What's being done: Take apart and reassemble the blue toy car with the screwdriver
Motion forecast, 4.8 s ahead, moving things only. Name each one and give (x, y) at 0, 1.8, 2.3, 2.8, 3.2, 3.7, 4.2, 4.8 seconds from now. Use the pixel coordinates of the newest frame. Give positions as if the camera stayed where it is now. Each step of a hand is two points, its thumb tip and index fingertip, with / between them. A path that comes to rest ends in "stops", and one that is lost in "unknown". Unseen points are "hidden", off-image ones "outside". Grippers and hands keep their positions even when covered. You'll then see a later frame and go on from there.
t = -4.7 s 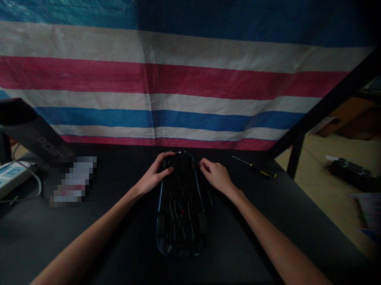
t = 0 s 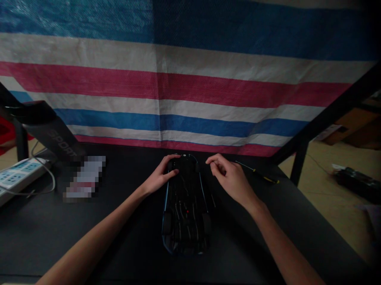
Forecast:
blue toy car: (186, 203) (187, 201) (188, 202) (188, 202) (186, 201) (186, 191) stops
black wheel with metal axle: (208, 184) (208, 184) (208, 184) (208, 184) (211, 182) (214, 159) stops
left hand: (179, 171)/(181, 158) (181, 171)/(182, 157) (181, 171)/(182, 158) (181, 171)/(182, 158) (181, 170)/(182, 157) (178, 163)/(175, 147) (177, 163)/(175, 150) (177, 163)/(174, 150)

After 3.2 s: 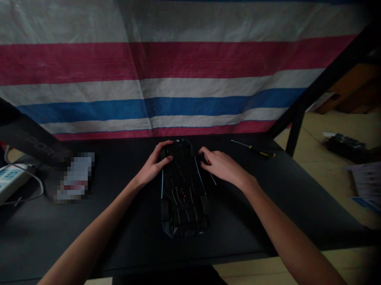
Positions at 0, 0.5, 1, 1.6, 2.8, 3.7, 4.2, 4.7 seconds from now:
blue toy car: (182, 187) (181, 177) stops
black wheel with metal axle: (205, 165) (205, 140) (203, 142) stops
left hand: (173, 157)/(173, 143) (169, 150)/(164, 134) (168, 150)/(165, 137) stops
right hand: (202, 161)/(199, 157) (201, 147)/(203, 132) (202, 147)/(198, 136) (200, 148)/(200, 136) (199, 150)/(197, 141) (199, 150)/(196, 139) (198, 150)/(196, 140) (200, 149)/(195, 136)

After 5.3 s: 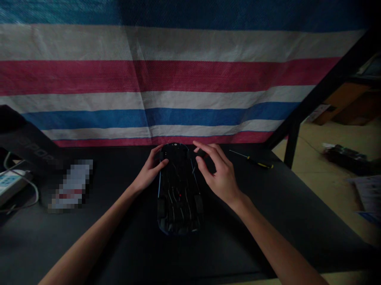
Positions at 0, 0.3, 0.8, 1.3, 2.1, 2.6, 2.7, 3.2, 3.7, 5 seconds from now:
right hand: (199, 159)/(192, 145) (198, 159)/(194, 147) (201, 156)/(195, 149) (200, 158)/(196, 150) (199, 157)/(197, 144) (202, 157)/(196, 148) (203, 158)/(196, 147) (200, 159)/(193, 153) (202, 159)/(196, 146) (202, 159)/(196, 151)

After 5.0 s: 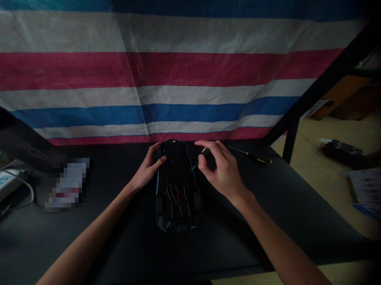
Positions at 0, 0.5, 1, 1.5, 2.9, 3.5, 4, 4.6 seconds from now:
black wheel with metal axle: (204, 156) (206, 157) (204, 156) (205, 155) (209, 158) (209, 158) (208, 159) (213, 157)
left hand: (166, 157)/(163, 144) (166, 157)/(164, 144) (166, 157)/(163, 144) (166, 157)/(164, 143) (166, 157)/(164, 143) (166, 157)/(163, 143) (166, 156)/(163, 141) (197, 185)/(194, 170)
right hand: (200, 156)/(194, 147) (203, 156)/(195, 148) (200, 156)/(194, 150) (202, 154)/(195, 150) (203, 154)/(199, 152) (203, 153)/(199, 155) (201, 154)/(198, 155) (205, 153)/(199, 150)

